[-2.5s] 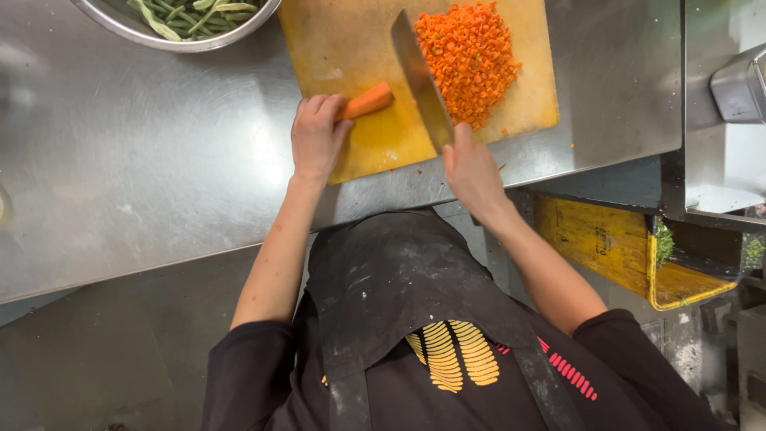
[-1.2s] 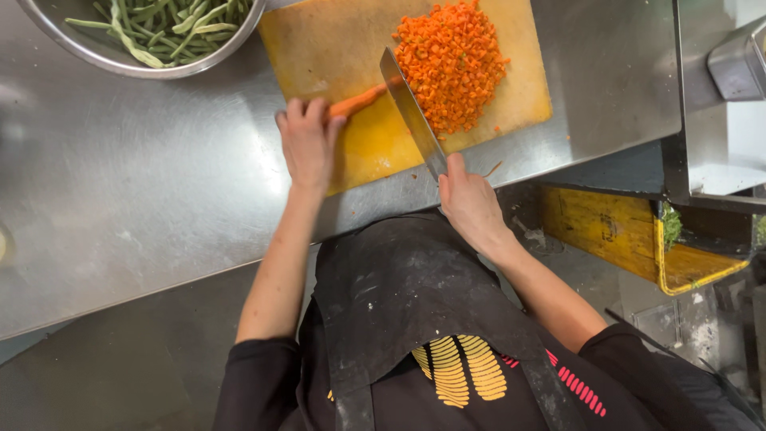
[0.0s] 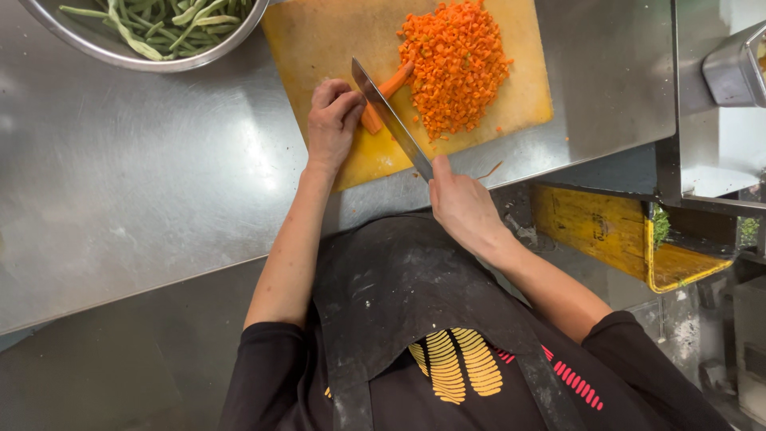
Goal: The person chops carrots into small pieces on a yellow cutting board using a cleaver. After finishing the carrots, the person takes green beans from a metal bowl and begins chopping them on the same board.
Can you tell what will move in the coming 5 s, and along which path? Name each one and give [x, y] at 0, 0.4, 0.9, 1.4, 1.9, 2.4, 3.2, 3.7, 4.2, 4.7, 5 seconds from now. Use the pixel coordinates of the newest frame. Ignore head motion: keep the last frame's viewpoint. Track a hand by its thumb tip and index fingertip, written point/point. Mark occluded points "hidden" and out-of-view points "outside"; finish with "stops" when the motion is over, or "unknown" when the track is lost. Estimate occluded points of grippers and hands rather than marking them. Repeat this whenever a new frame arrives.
steel cleaver: [393, 120] [379, 110] [365, 101] [384, 125] [384, 117] [364, 95] [368, 104] [364, 91] [367, 105] [356, 95] [348, 84]
left hand: [360, 106]/[356, 99] [359, 108]/[356, 104] [348, 116]/[340, 108] [349, 123]/[351, 105] [358, 113]/[359, 103] [359, 111]/[358, 103] [359, 113]/[355, 108] stops
right hand: [431, 182]/[442, 174] [419, 173]/[431, 164] [405, 158]/[412, 149] [422, 184]/[432, 175] [424, 181]/[434, 169] [404, 155]/[412, 144] [412, 162]/[423, 152] [404, 150]/[412, 138] [410, 161]/[421, 151] [398, 153]/[405, 142] [392, 141]/[399, 129]

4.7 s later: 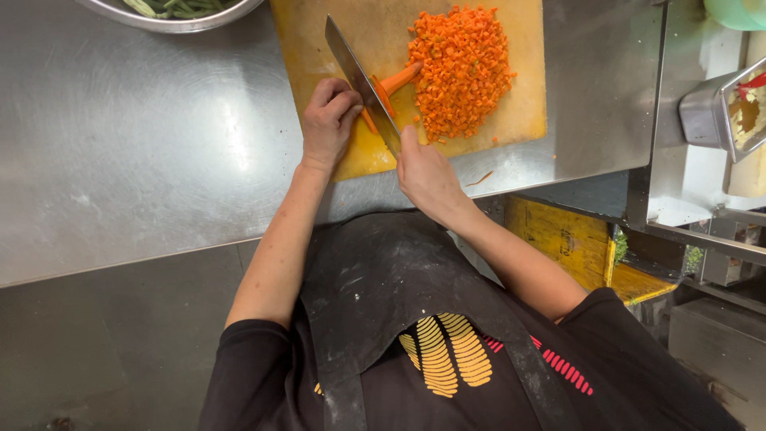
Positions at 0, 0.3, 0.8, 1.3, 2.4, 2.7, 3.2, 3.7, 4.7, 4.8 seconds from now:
steel cleaver: [364, 87] [358, 75] [465, 96] [407, 123] [401, 125] [398, 119] [373, 97] [377, 103] [368, 99] [363, 87]
carrot section cut into sticks: [372, 114] [375, 119] [387, 123] [365, 124] [381, 117] [379, 117] stops
left hand: [360, 107]/[356, 101] [361, 106]/[358, 100] [373, 111]/[386, 109] [336, 126]/[346, 121] [370, 134]/[365, 94] [362, 111]/[367, 106] [359, 109]/[370, 100] [359, 109]/[365, 103] [360, 111]/[359, 107] [360, 109]/[359, 106]
right hand: [399, 152]/[408, 141] [394, 139]/[403, 128] [472, 165]/[482, 162] [438, 183]/[450, 174] [431, 187]/[439, 181] [432, 186]/[439, 178] [415, 170]/[420, 161] [417, 171]/[425, 163] [407, 163]/[412, 150] [403, 157]/[408, 142]

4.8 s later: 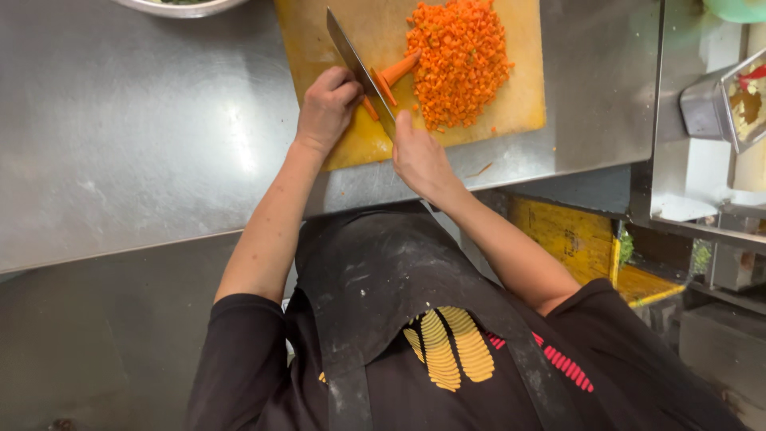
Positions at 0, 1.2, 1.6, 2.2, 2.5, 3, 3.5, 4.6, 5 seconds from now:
steel cleaver: [361, 72] [354, 78] [349, 74] [429, 59] [445, 67] [371, 99] [359, 75] [351, 73] [350, 62]
left hand: [359, 96]/[358, 92] [342, 111]/[354, 101] [344, 111]/[352, 101] [373, 73]/[374, 75] [350, 59]/[358, 56] [327, 121]/[330, 110] [349, 107]/[352, 93] [348, 107]/[346, 95] [340, 105]/[348, 99]
right hand: [402, 142]/[407, 127] [402, 151]/[404, 138] [390, 142]/[396, 127] [446, 124]/[458, 121] [450, 139]/[461, 137] [402, 163]/[412, 155] [397, 144]/[403, 132] [385, 140]/[394, 131] [380, 130]/[391, 121]

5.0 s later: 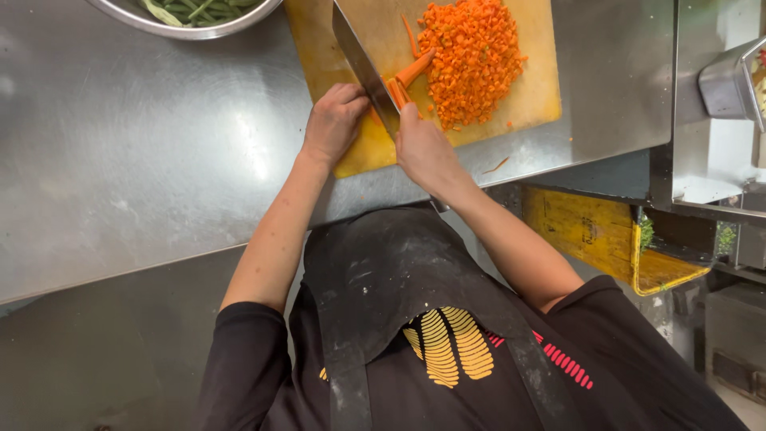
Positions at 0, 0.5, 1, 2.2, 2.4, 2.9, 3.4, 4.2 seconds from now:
steel cleaver: [366, 69] [364, 70] [360, 70] [522, 102] [533, 103] [548, 128] [519, 118] [435, 118]
tapered carrot piece: [414, 68] [414, 68] [414, 68] [414, 68] [414, 68] [414, 68] [408, 49] outside
carrot section cut into sticks: [391, 98] [403, 109] [403, 105] [402, 100] [406, 91] [380, 92] [380, 92] [386, 93]
thin carrot sliver: [410, 36] [410, 36] [410, 36] [410, 36] [410, 36] [375, 23] hidden hidden
left hand: [357, 112]/[365, 106] [378, 105]/[394, 98] [369, 116]/[370, 108] [407, 121]/[402, 91] [420, 97]/[403, 70] [362, 17]/[365, 9] [385, 40]/[385, 33] [396, 92]/[393, 72]
right hand: [398, 134]/[409, 125] [406, 140]/[412, 125] [411, 142]/[412, 131] [513, 170]/[516, 147] [521, 174]/[525, 152] [530, 193]/[535, 176] [510, 188]/[518, 171] [453, 184]/[464, 179]

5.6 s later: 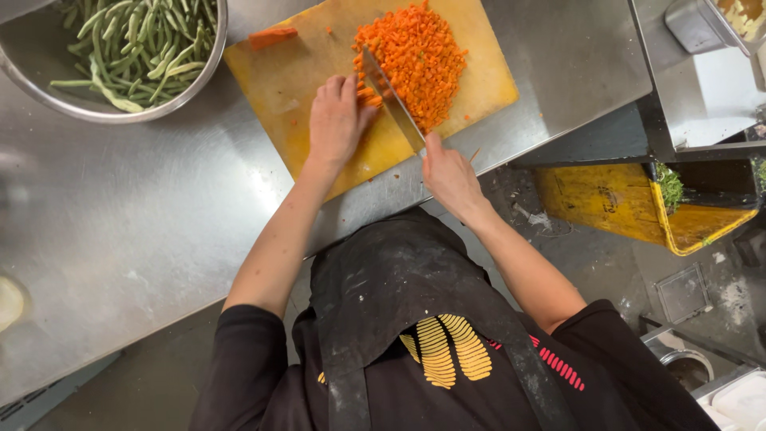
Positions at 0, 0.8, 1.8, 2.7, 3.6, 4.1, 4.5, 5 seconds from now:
steel cleaver: [393, 101] [382, 106] [366, 102] [363, 108] [351, 108] [351, 110] [341, 104] [348, 112]
carrot section cut into sticks: [365, 98] [359, 99] [356, 115] [353, 121] [348, 125] [348, 126] stops
left hand: [369, 110]/[353, 80] [366, 115]/[349, 107] [354, 129]/[349, 117] [354, 132]/[349, 120] [344, 139]/[342, 127] stops
right hand: [426, 156]/[433, 147] [419, 162]/[427, 151] [410, 158]/[415, 150] [404, 162]/[410, 153] [391, 161]/[396, 148] [392, 166]/[402, 155] [381, 157]/[388, 142] [387, 168]/[398, 155]

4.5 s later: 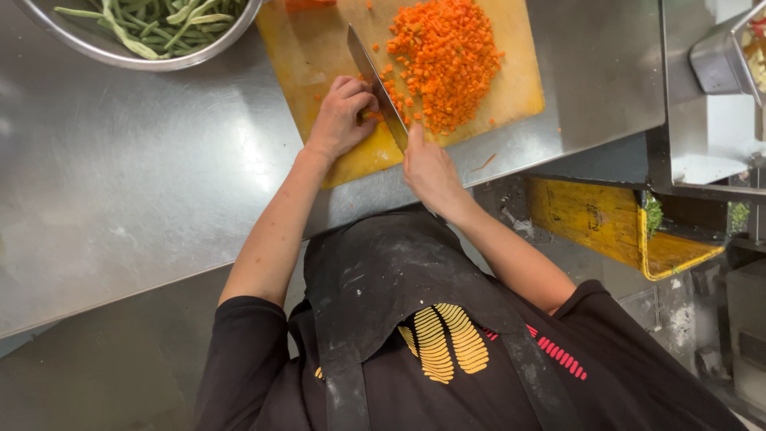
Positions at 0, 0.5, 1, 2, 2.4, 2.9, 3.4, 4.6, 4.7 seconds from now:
steel cleaver: [377, 89] [386, 99] [376, 92] [376, 89] [383, 97] [373, 100] [365, 84] [364, 97] [366, 99]
left hand: [371, 121]/[371, 110] [368, 126]/[368, 116] [369, 125]/[368, 117] [369, 126]/[368, 116] [357, 125]/[359, 114] [355, 118]/[360, 113] [353, 116]/[359, 111] stops
right hand: [408, 150]/[418, 136] [416, 163]/[428, 152] [403, 154]/[413, 139] [406, 152]/[416, 136] [413, 162]/[423, 151] [405, 162]/[414, 152] [398, 142]/[407, 132] [393, 158]/[403, 149] [401, 153]/[410, 144]

